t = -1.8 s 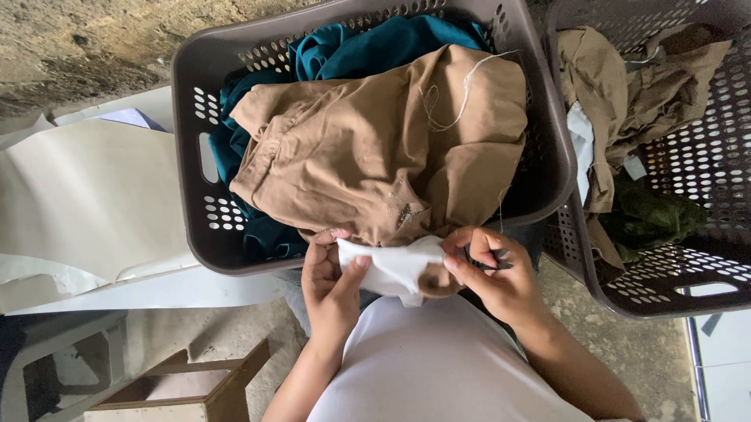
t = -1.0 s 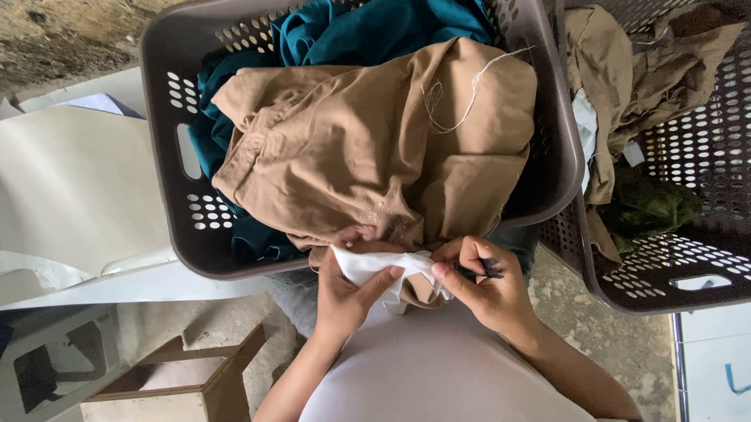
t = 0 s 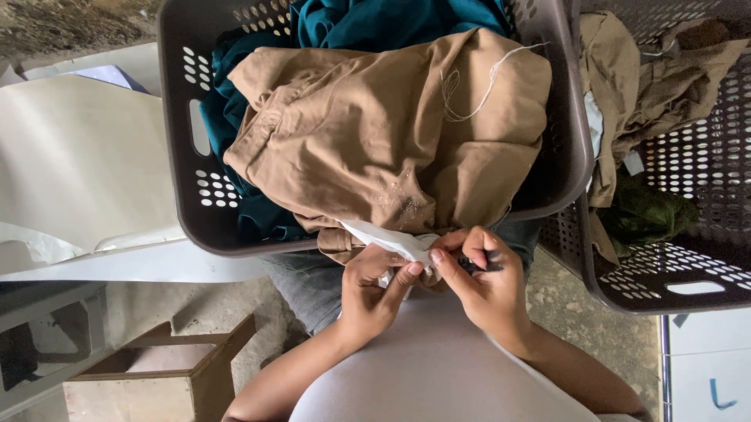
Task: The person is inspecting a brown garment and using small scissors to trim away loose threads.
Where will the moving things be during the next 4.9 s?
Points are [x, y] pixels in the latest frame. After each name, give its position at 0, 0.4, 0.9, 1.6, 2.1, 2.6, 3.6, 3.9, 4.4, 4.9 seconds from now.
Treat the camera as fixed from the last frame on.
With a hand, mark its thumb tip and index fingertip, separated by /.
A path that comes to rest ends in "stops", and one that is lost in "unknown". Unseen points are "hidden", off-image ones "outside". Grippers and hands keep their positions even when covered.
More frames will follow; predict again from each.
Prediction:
small black thread scissors: [482, 263] [496, 248] [493, 254] [497, 280] [485, 252] [493, 233] [479, 239] [462, 237] stops
left hand: [422, 260]/[421, 271] [432, 264]/[436, 265] [418, 250]/[421, 255] [402, 246]/[418, 254] [411, 266]/[419, 267] [439, 280]/[431, 236] [439, 238]/[432, 225] [438, 238]/[431, 225] stops
right hand: [436, 248]/[478, 279] [431, 249]/[484, 266] [435, 247]/[481, 270] [435, 267]/[488, 290] [438, 248]/[479, 267] [451, 241]/[488, 249] [473, 248]/[469, 228] [453, 247]/[456, 226] [455, 241]/[452, 228] [453, 241]/[452, 227]

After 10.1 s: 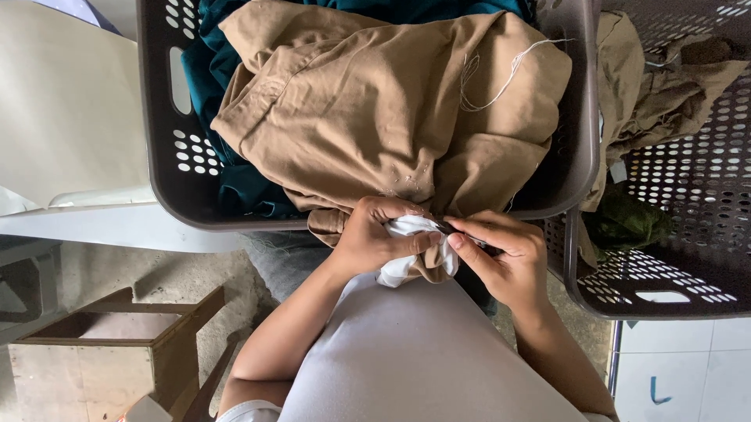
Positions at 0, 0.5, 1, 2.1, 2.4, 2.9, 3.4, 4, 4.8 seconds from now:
brown trousers with white pocket lining: [391, 118] [390, 120] [389, 121] [388, 123] [388, 124] [387, 121] [372, 133] [362, 139] [357, 140]
small black thread scissors: [456, 232] [456, 231] [457, 232] [457, 238] [456, 237] [474, 243] [468, 259] [460, 251] [460, 247]
left hand: [438, 239]/[436, 227] [436, 242]/[437, 227] [437, 242]/[438, 226] [441, 248]/[443, 230] [442, 245]/[443, 230] [431, 271]/[432, 215] [435, 248]/[433, 233] [433, 251]/[427, 241] [428, 251]/[421, 244]
right hand: [450, 234]/[450, 226] [450, 232]/[447, 229] [452, 231]/[450, 229] [449, 237]/[448, 234] [449, 238]/[447, 239] [477, 235]/[457, 238] [471, 256]/[463, 270] [464, 248]/[457, 265] [468, 247]/[460, 262]

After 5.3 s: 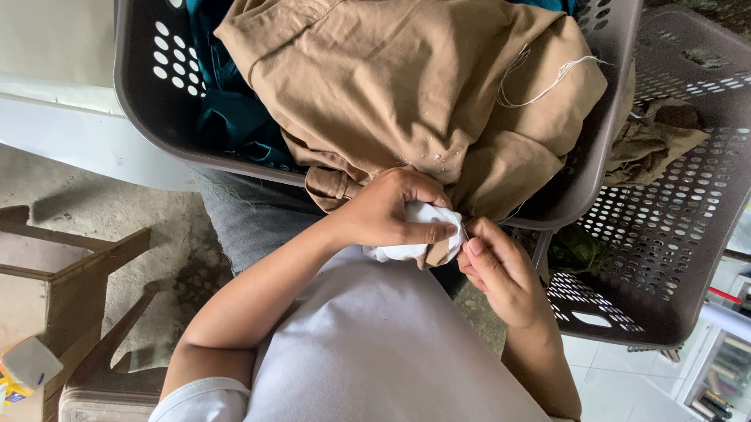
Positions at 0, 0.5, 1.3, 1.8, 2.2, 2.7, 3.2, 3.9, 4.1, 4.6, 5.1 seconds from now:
brown trousers with white pocket lining: [408, 96] [412, 94] [430, 91] [436, 90] [442, 87] stops
small black thread scissors: [469, 238] [491, 244] [487, 264] [502, 267] [498, 262] [498, 253] [512, 244] [500, 243] [499, 243] [492, 243] [490, 242]
left hand: [454, 235]/[449, 226] [458, 239]/[462, 213] [437, 253]/[442, 237] [433, 273]/[433, 226] [455, 263]/[469, 236] [441, 252]/[432, 203] [444, 243]/[433, 208] [443, 238]/[428, 205] stops
right hand: [477, 241]/[463, 258] [477, 240]/[481, 214] [458, 242]/[455, 249] [476, 238]/[473, 251] [476, 240]/[473, 251] [476, 238]/[471, 240] [500, 244]/[499, 226] [490, 235]/[489, 232] [489, 237]/[492, 236] [481, 238]/[486, 232] [484, 236]/[485, 233]

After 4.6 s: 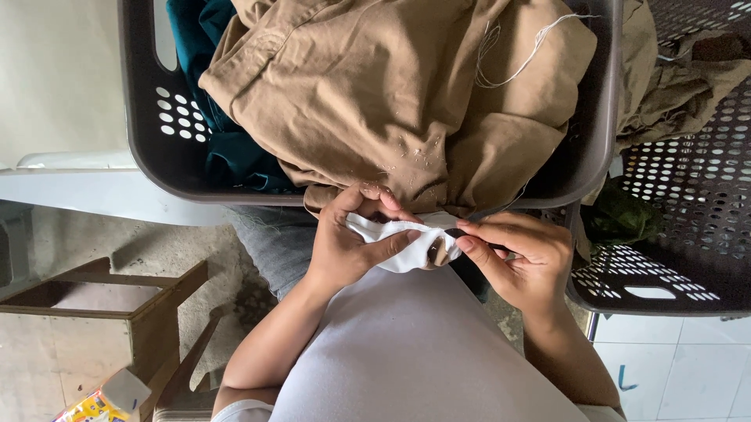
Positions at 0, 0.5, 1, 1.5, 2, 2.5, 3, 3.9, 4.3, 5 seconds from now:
small black thread scissors: [469, 236] [467, 235] [464, 236] [464, 238] [462, 237] [462, 240] [457, 240] [454, 241] [453, 244] [455, 250]
left hand: [421, 238]/[401, 208] [420, 238]/[400, 208] [421, 238]/[401, 208] [425, 242]/[404, 213] [423, 242]/[402, 212] [424, 246]/[405, 217] [424, 244]/[406, 215] [422, 245]/[404, 218] [424, 248]/[406, 221] [421, 250]/[401, 228]
right hand: [459, 232]/[461, 226] [460, 230]/[459, 228] [458, 232]/[459, 230] [457, 234]/[458, 229] [453, 232]/[454, 231] [454, 235]/[456, 231] [449, 234]/[450, 235] [445, 235]/[445, 238] [442, 239]/[444, 238] [440, 244]/[442, 239]

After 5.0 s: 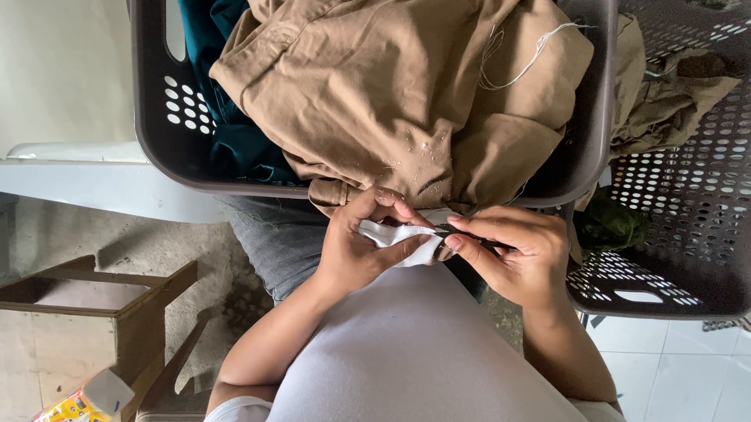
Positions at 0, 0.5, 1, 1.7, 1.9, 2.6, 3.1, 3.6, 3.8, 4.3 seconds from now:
small black thread scissors: [464, 236] [460, 237] [460, 240] [460, 241] [458, 240] [457, 240] [453, 243] [464, 240] [458, 248] [449, 246]
left hand: [428, 238]/[409, 216] [427, 240]/[411, 221] [424, 241]/[410, 226] [424, 237]/[408, 221] [426, 237]/[410, 223] [422, 238]/[409, 221] [422, 239]/[410, 218] [409, 247]/[400, 230] [415, 248]/[406, 239] [417, 245]/[408, 237]
right hand: [449, 230]/[451, 225] [447, 232]/[446, 235] [440, 234]/[444, 233] [438, 236]/[441, 234] [435, 238]/[441, 237] [432, 236]/[437, 237] [430, 238]/[435, 242] [441, 239]/[447, 230] [437, 246]/[440, 236] [432, 239]/[431, 237]

